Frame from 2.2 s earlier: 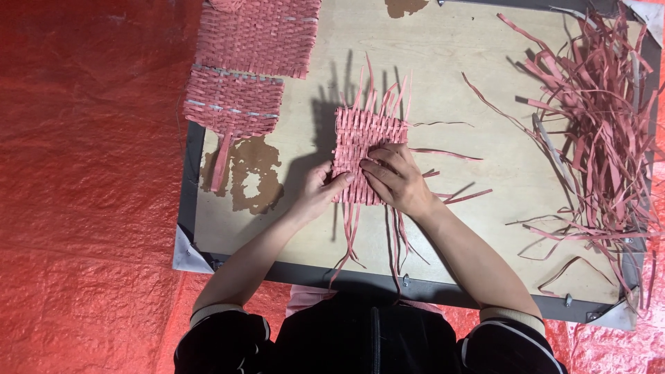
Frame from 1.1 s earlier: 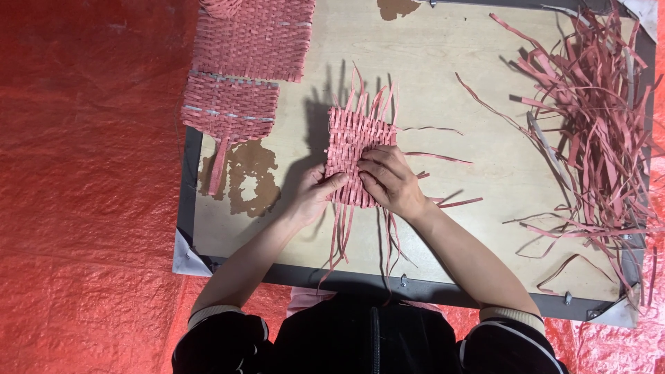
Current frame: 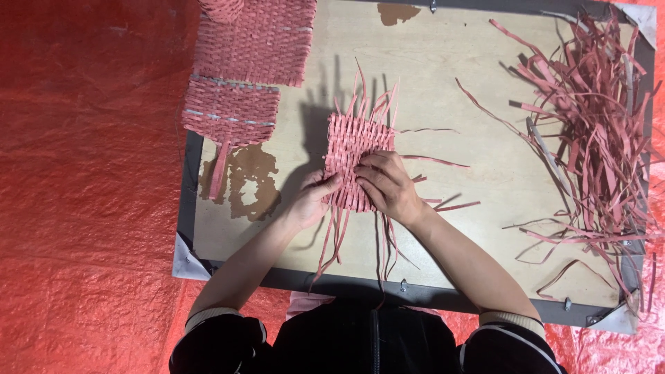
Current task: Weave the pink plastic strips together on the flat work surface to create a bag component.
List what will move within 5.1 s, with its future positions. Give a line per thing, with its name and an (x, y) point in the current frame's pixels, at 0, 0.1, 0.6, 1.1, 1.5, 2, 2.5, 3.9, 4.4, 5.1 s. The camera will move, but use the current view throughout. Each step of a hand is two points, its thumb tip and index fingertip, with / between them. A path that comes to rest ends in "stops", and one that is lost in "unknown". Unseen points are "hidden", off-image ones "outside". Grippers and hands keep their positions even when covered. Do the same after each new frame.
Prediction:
small pink woven panel with loose strip ends: (359, 163) (358, 166) (355, 163) (349, 160) (344, 149) (351, 157) (350, 157) (348, 155) (355, 162) (355, 165)
left hand: (337, 177)/(338, 176) (338, 173)/(339, 173) (349, 172)/(348, 170) (337, 166)/(339, 162) (322, 162)/(322, 157) (324, 171)/(324, 164) (326, 169)/(323, 165) (329, 163)/(327, 161) (329, 171)/(329, 167) (336, 178)/(334, 175)
right hand: (357, 178)/(355, 172) (358, 181)/(355, 173) (356, 181)/(350, 171) (368, 173)/(361, 165) (396, 151)/(395, 151) (397, 168)/(389, 158) (384, 161)/(383, 164) (425, 156)/(391, 158) (396, 183)/(389, 175) (380, 170)/(387, 180)

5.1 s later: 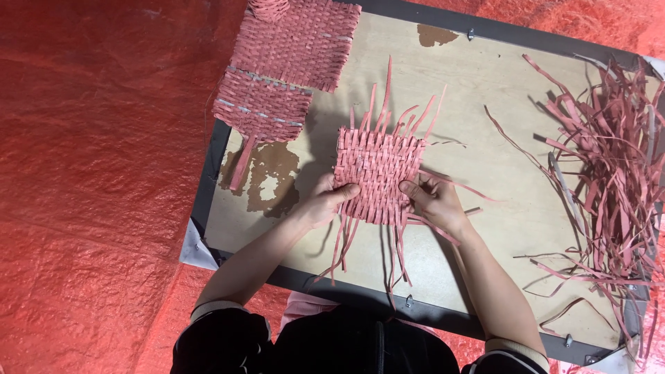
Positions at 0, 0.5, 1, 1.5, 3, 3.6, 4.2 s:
small pink woven panel with loose strip ends: (377, 177) (377, 175) (377, 176) (378, 173) (391, 179) (389, 186) (410, 198)
left hand: (357, 188)/(355, 184) (358, 184)/(358, 180) (350, 188)/(353, 179) (350, 182)/(352, 174) (356, 185)/(355, 185) (374, 190)/(370, 193) (391, 204)/(386, 208)
right hand: (402, 185)/(408, 196) (403, 187)/(409, 190) (401, 185)/(406, 189) (417, 191)/(415, 189) (393, 186)/(392, 181) (384, 197)/(380, 188) (389, 200)/(384, 197)

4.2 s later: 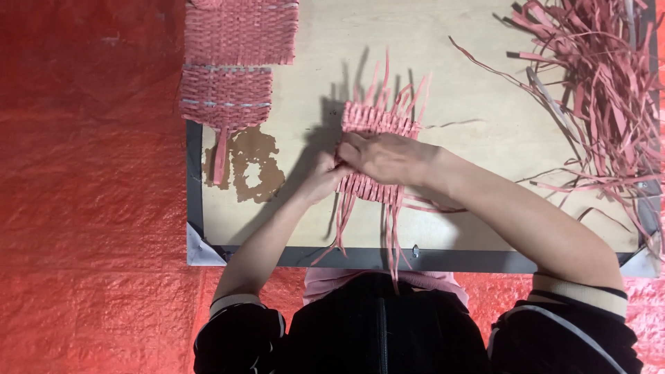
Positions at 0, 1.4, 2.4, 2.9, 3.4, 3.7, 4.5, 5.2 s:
small pink woven panel with loose strip ends: (376, 154) (377, 155) (371, 157) (364, 152) (355, 155) (362, 149) (352, 163) (348, 163)
left hand: (361, 165)/(357, 170) (363, 159)/(361, 147) (355, 162)/(350, 157) (363, 170)/(360, 162) (348, 162)/(352, 156) (354, 161)/(355, 151) (346, 168)/(348, 173) (342, 162)/(348, 162)
right hand: (355, 160)/(350, 159) (362, 162)/(367, 162) (361, 164)/(357, 160) (367, 154)/(362, 152) (357, 164)/(355, 160) (363, 154)/(361, 154) (353, 174)/(360, 170) (350, 171)/(354, 165)

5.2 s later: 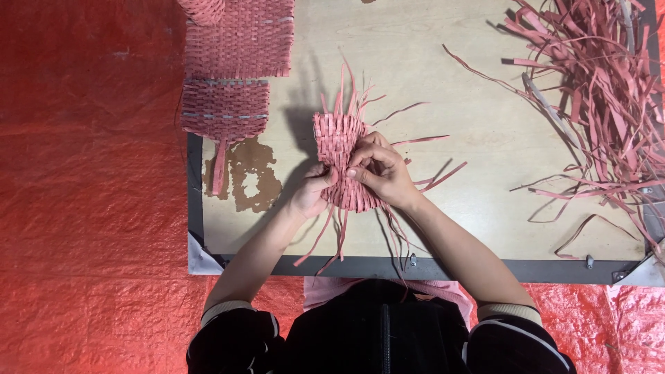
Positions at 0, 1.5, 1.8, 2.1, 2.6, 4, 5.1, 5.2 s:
small pink woven panel with loose strip ends: (346, 163) (351, 161) (350, 164) (346, 174) (348, 179) (348, 181) (360, 165) (361, 163)
left hand: (340, 162)/(347, 163) (356, 176)/(353, 164) (350, 178)/(352, 163) (352, 186)/(356, 161) (350, 194)/(358, 168) (350, 192)/(359, 170) (357, 183)/(353, 172) (360, 176)/(353, 174)
right hand: (348, 171)/(351, 165) (353, 174)/(356, 167) (352, 174)/(358, 167) (348, 183)/(354, 174) (345, 194)/(354, 186) (346, 198)/(346, 195) (355, 176)/(370, 167) (356, 173)/(371, 166)

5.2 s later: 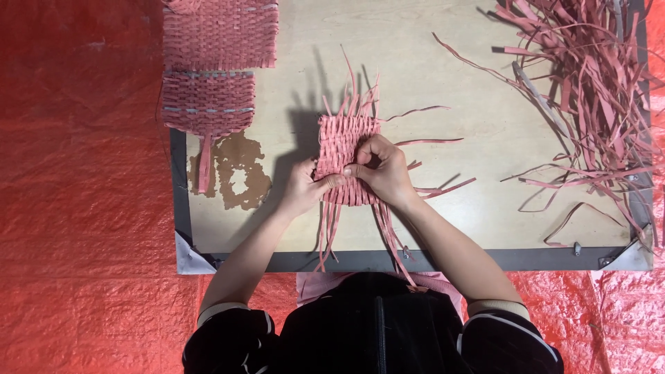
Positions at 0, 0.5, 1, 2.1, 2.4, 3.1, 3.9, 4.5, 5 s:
small pink woven panel with loose strip ends: (349, 161) (345, 155) (346, 154) (337, 146) (335, 145) (334, 144) (333, 145) (338, 149) (335, 153)
left hand: (348, 175)/(341, 173) (329, 162)/(322, 176) (339, 168)/(332, 157) (324, 151)/(322, 155) (320, 151)/(317, 155) (311, 148)/(314, 148) (315, 153)/(317, 151) (326, 161)/(337, 150) (272, 133)/(277, 125)
right hand: (344, 170)/(359, 163) (344, 163)/(344, 159) (342, 161)/(341, 161) (351, 191)/(346, 174) (351, 192)/(345, 172) (348, 194)/(344, 170) (349, 191)/(360, 157) (353, 194)/(356, 166) (384, 160)/(388, 154)

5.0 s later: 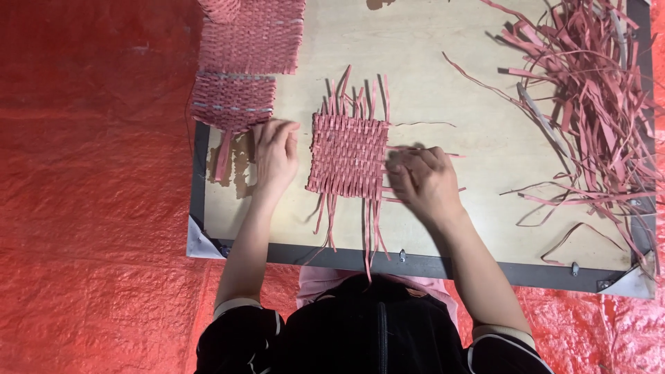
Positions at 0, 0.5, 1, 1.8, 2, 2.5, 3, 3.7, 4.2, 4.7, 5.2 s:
small pink woven panel with loose strip ends: (348, 156) (367, 144) (375, 161) (384, 161) (383, 161) (387, 158) (383, 161) (374, 168) (389, 160) (386, 163) (365, 177)
left hand: (292, 134)/(297, 127) (335, 142)/(325, 115) (340, 162)/(337, 142) (357, 177)/(351, 169) (352, 169)/(344, 172) (346, 161)/(340, 166) (337, 166)/(337, 152) (336, 173)/(332, 167) (329, 158)/(336, 150) (327, 160)/(333, 157) (344, 167)/(341, 164)
right hand: (393, 166)/(398, 160) (411, 163)/(407, 152) (408, 175)/(404, 177) (414, 171)/(418, 177) (413, 171)/(418, 177) (414, 173)/(420, 175) (413, 177)/(419, 180) (395, 184)/(408, 190) (417, 175)/(422, 175) (416, 180)/(420, 177) (400, 190)/(397, 177)

